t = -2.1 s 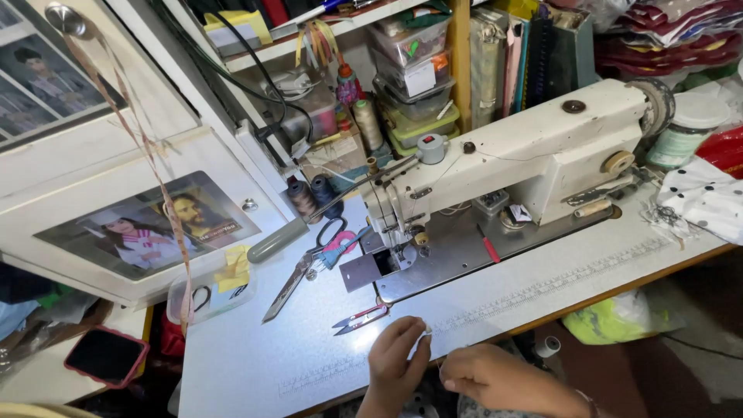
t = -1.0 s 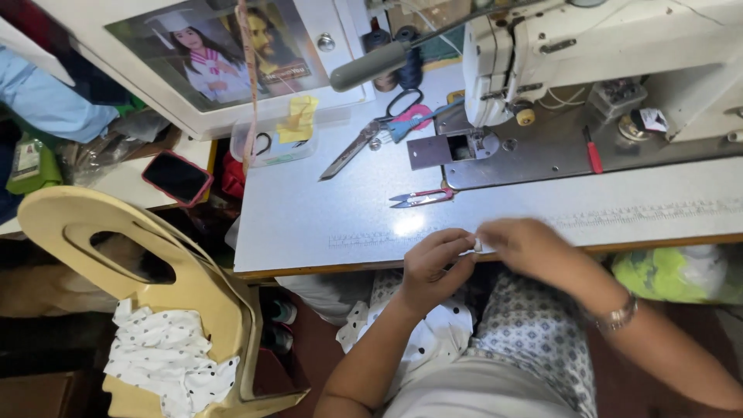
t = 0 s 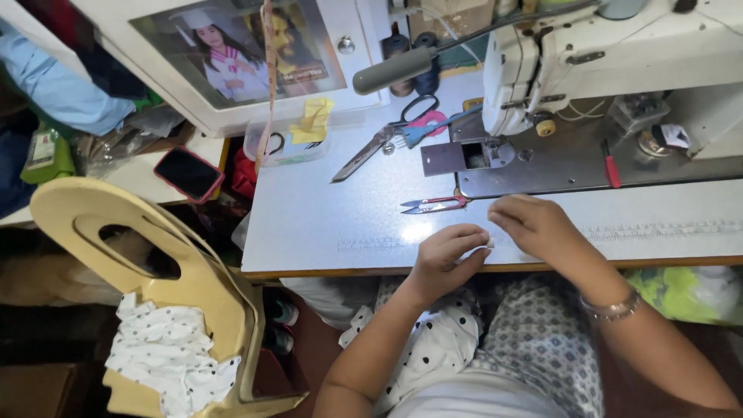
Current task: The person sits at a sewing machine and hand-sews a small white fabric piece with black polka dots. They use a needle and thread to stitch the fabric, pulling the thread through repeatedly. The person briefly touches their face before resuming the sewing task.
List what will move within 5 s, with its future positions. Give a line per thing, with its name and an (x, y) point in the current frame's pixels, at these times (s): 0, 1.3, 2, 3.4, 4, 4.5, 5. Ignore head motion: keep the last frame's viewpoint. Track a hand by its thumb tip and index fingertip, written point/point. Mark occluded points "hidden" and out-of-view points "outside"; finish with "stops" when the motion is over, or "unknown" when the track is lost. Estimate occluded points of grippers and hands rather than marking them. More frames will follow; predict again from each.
small white fabric piece: (489, 244) (491, 217) (546, 286) (554, 342) (573, 378) (572, 383) (549, 360)
needle with white thread: (490, 230) hidden (545, 271) hidden hidden hidden hidden
left hand: (488, 246)/(490, 236) (491, 222)/(491, 214) (543, 292)/(542, 287) (553, 351)/(551, 338) (568, 384)/(572, 372) (563, 392)/(570, 382) (542, 365)/(549, 359)
right hand: (492, 217)/(484, 214) (501, 225)/(487, 220) (549, 264)/(548, 272) (547, 370)/(546, 374) (591, 342)/(580, 342) (562, 350)/(565, 363) (549, 391)/(539, 387)

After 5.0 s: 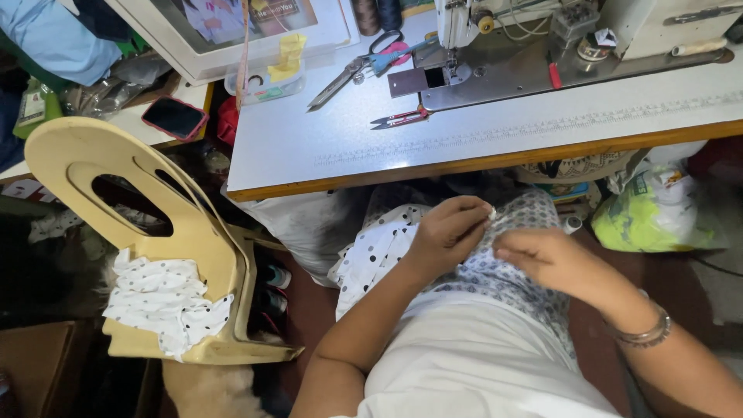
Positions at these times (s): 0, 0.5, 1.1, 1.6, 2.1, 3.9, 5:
small white fabric piece: (492, 214) (517, 249) (485, 216) (501, 232) (510, 239) (485, 223) (473, 213)
left hand: (488, 220)/(492, 212) (515, 254)/(520, 245) (487, 229)/(489, 221) (500, 241)/(504, 236) (504, 247)/(510, 241) (485, 228)/(486, 217) (475, 220)/(473, 205)
right hand: (500, 257)/(493, 257) (514, 209)/(505, 208) (495, 259)/(505, 268) (507, 232)/(499, 233) (509, 228)/(503, 231) (668, 408)/(630, 375) (618, 388)/(512, 344)

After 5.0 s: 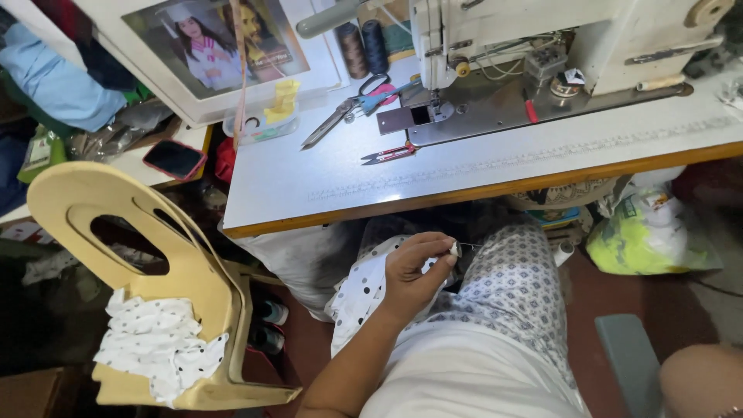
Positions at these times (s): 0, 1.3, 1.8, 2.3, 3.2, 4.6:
small white fabric piece: (454, 248) (458, 251) (461, 251) (449, 255) (464, 268) (488, 286)
left hand: (456, 255)/(453, 241) (458, 258)/(455, 243) (459, 261)/(457, 250) (448, 263)/(446, 252) (455, 281)/(459, 273) (484, 293)/(484, 286)

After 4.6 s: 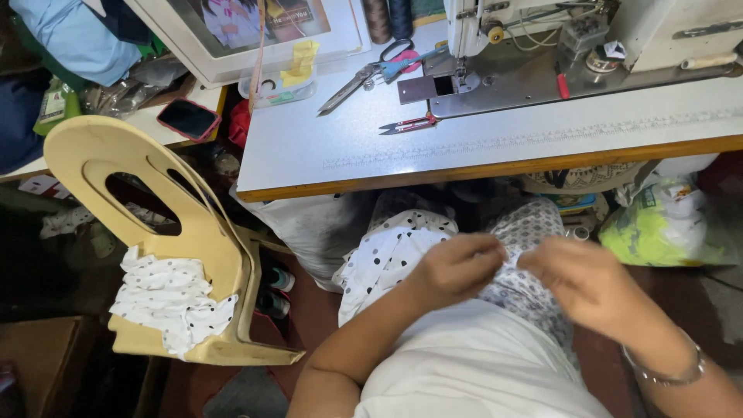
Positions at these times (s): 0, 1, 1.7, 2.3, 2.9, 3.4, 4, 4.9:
small white fabric piece: (505, 254) (501, 245) (500, 238) (506, 244) (490, 225) (512, 243) (549, 230) (530, 261)
left hand: (501, 261)/(502, 254) (495, 253)/(494, 245) (498, 247)/(502, 243) (505, 248)/(508, 243) (489, 236)/(485, 216) (507, 249)/(498, 202) (523, 269)/(536, 267) (524, 268)/(530, 271)
right hand: (535, 268)/(521, 269) (504, 266)/(509, 276) (501, 258)/(495, 265) (506, 228)/(499, 235) (515, 248)/(508, 223) (517, 248)/(512, 241) (553, 238)/(556, 229) (535, 274)/(531, 266)

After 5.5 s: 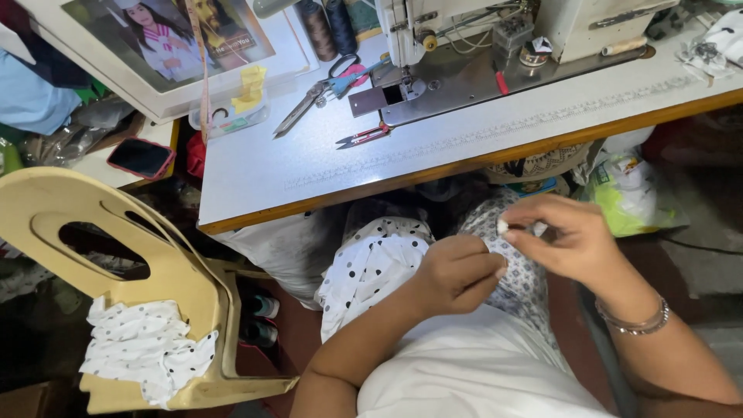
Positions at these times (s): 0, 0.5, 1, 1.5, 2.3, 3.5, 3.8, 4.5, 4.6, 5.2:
small white fabric piece: (503, 228) (498, 277) (493, 248) (496, 237) (503, 262) (497, 240) (508, 206) (499, 242) (497, 234) (473, 222)
left hand: (492, 261)/(499, 265) (483, 246)/(488, 250) (484, 250)/(491, 247) (488, 249)/(499, 254) (492, 236)/(496, 240) (491, 239)/(494, 245) (502, 245)/(506, 252) (490, 229)/(495, 225) (487, 236)/(489, 219) (474, 231)/(473, 217)
right hand: (506, 246)/(502, 229) (502, 278)/(496, 266) (499, 259)/(494, 249) (505, 250)/(500, 244) (512, 261)/(501, 249) (502, 248)/(501, 243) (511, 220)/(513, 211) (504, 250)/(498, 236) (502, 241)/(497, 228) (490, 224)/(473, 202)

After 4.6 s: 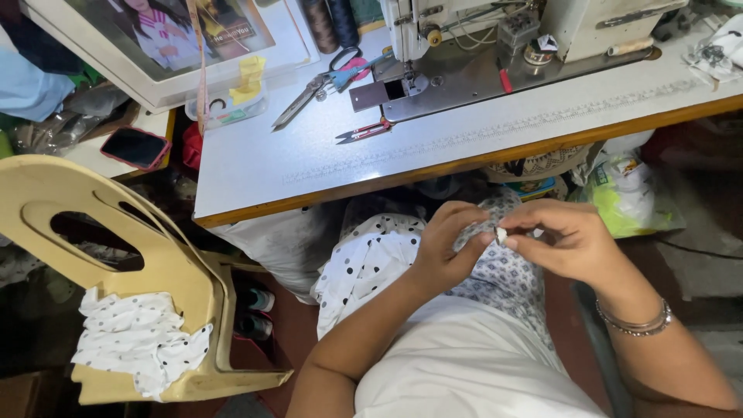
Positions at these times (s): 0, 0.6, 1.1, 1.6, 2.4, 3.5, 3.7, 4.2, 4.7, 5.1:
small white fabric piece: (500, 235) (477, 222) (487, 241) (463, 228) (480, 234) (486, 244) (467, 220) (485, 232) (468, 215) (461, 212)
left hand: (490, 237)/(493, 219) (477, 231)/(476, 217) (481, 257)/(482, 244) (464, 241)/(464, 230) (478, 253)/(477, 243) (482, 243)/(487, 242) (467, 226)/(470, 222) (483, 237)/(486, 229) (470, 223)/(472, 214) (466, 222)/(467, 215)
right hand: (506, 241)/(501, 228) (493, 224)/(476, 201) (488, 229)/(484, 235) (483, 268)/(483, 271) (491, 238)/(494, 245) (486, 225)/(481, 235) (482, 243)/(479, 245) (480, 213)/(478, 218) (474, 236)/(477, 246) (478, 253)/(479, 259)

